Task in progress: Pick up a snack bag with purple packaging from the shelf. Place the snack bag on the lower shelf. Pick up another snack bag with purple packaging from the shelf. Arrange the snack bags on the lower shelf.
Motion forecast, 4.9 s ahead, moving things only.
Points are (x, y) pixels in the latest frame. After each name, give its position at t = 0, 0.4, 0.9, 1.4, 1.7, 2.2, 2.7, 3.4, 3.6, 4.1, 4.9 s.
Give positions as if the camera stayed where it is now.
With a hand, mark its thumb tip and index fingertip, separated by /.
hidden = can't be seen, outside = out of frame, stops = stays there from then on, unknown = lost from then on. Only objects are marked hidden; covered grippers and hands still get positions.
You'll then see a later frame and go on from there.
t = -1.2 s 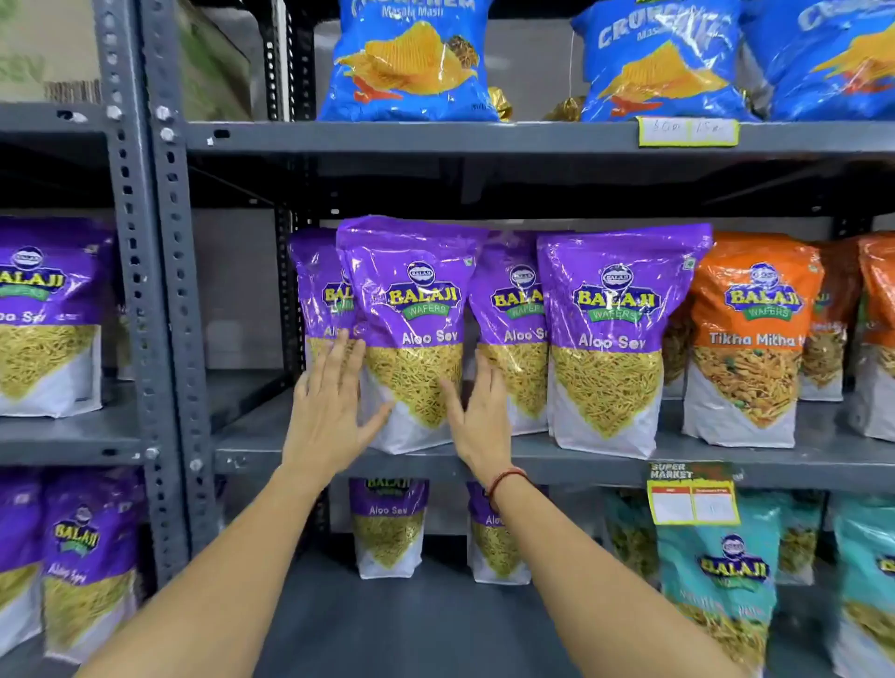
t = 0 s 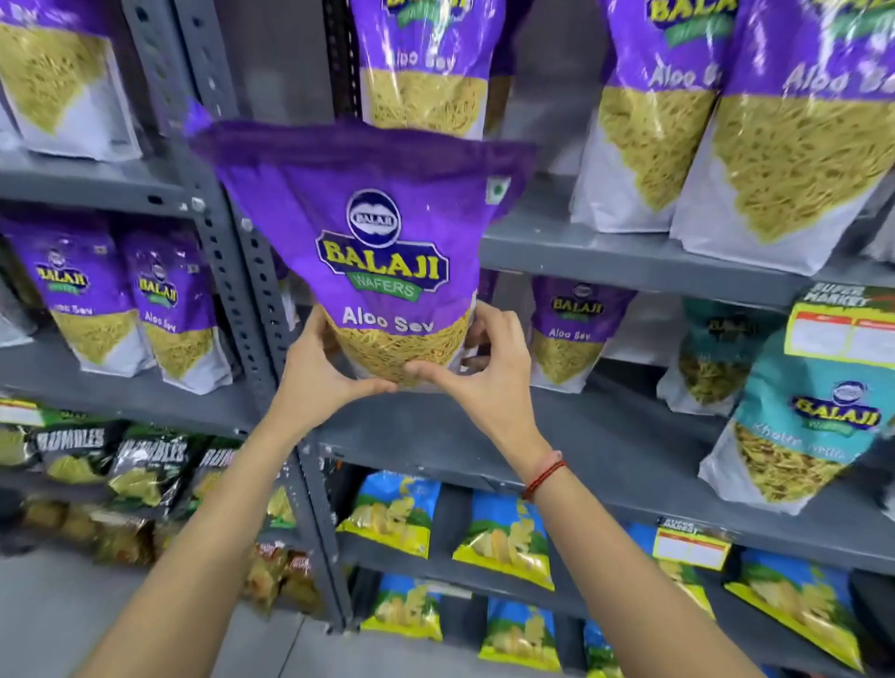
purple Aloo Sev snack bag: (378, 266) (418, 340) (453, 358) stops
purple Aloo Sev snack bag: (800, 119) (800, 119) (800, 119) (800, 119) (800, 119) (835, 81) (837, 175) (574, 381) (566, 392) stops
left hand: (401, 387)/(362, 306) (418, 424)/(392, 366) (427, 417)/(415, 387) (544, 299)/(545, 288) (724, 183)/(715, 154) (732, 202)/(728, 111) (691, 314)/(664, 204) (546, 446)/(515, 398) (536, 443)/(514, 407) (559, 398)/(556, 375) (624, 223)/(590, 172)
right hand: (411, 365)/(458, 309) (422, 400)/(457, 363) (454, 403)/(479, 372) (603, 274)/(611, 269) (888, 160)/outside (793, 210)/outside (705, 344)/(830, 271) (553, 457)/(594, 406) (561, 456)/(594, 415) (599, 398)/(619, 375) (646, 205)/(669, 168)

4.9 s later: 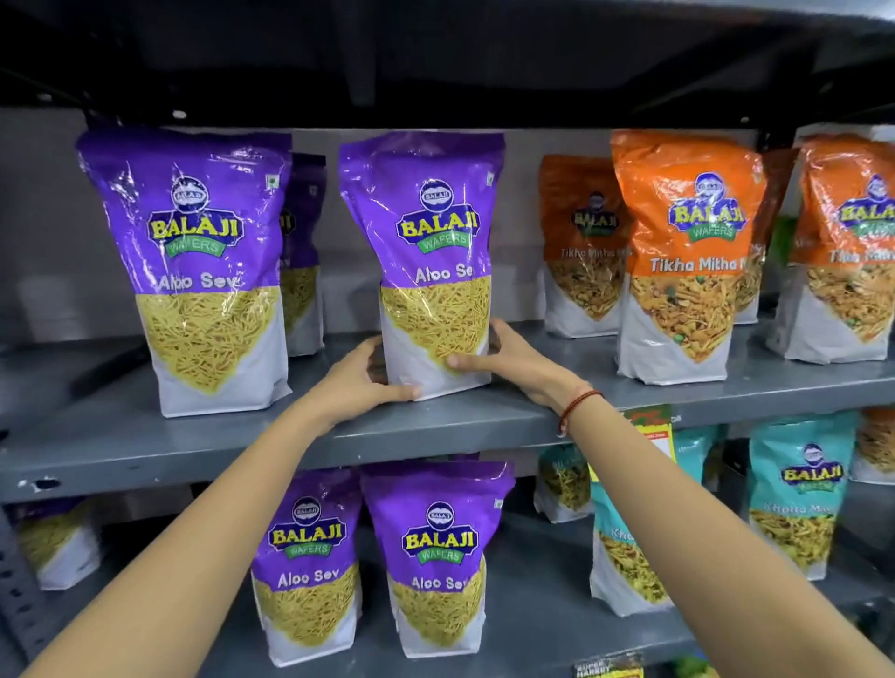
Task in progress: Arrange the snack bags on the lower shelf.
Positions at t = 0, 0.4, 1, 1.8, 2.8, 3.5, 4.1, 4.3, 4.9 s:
purple Aloo Sev snack bag: (308, 563) (308, 563) (308, 563) (308, 563) (308, 563) (308, 563) (309, 557) (287, 574) (269, 577)
purple Aloo Sev snack bag: (431, 266) (457, 268) (461, 267) (461, 353) stops
purple Aloo Sev snack bag: (200, 273) (200, 273) (200, 273) (213, 272) (212, 273) (232, 370) stops
left hand: (428, 397)/(397, 344) (435, 405)/(424, 347) (435, 407)/(426, 355) (204, 415)/(180, 357) (175, 436)/(179, 392) (234, 630)/(219, 586) (273, 668)/(264, 620) outside/(248, 636) outside
right hand: (448, 370)/(463, 329) (474, 388)/(485, 341) (480, 401)/(490, 344) (225, 403)/(282, 340) (236, 431)/(270, 378) (304, 618)/(324, 580) (309, 655)/(353, 591) (294, 672)/(334, 613) (394, 659)/(420, 675)

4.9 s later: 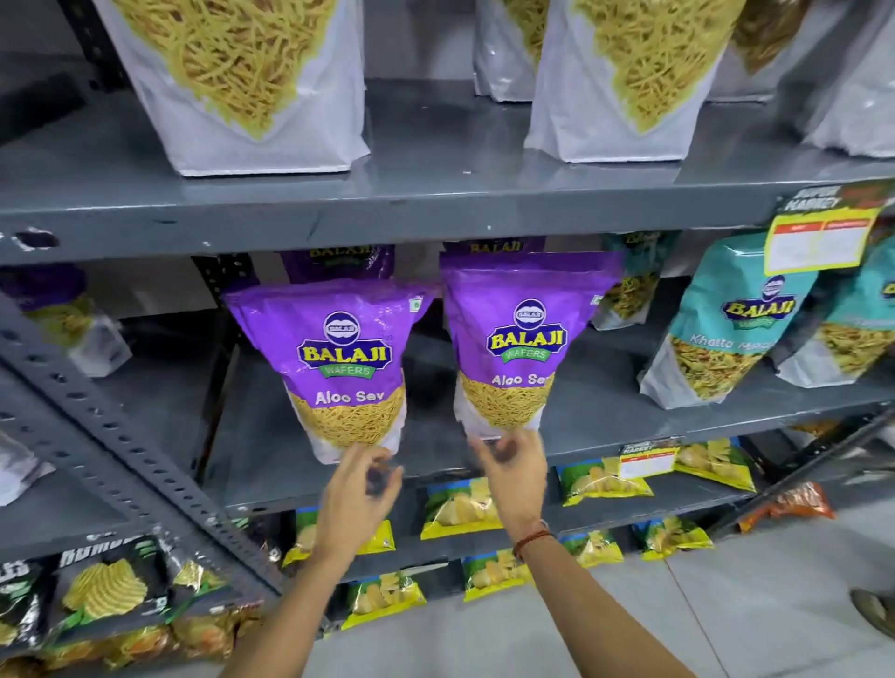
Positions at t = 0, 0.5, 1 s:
purple Aloo Sev snack bag: (517, 345) (527, 339) (547, 341)
left hand: (400, 470)/(391, 459) (494, 425)/(470, 389) (513, 431)/(488, 397)
right hand: (467, 440)/(495, 452) (521, 426)/(540, 377) (535, 430)/(557, 383)

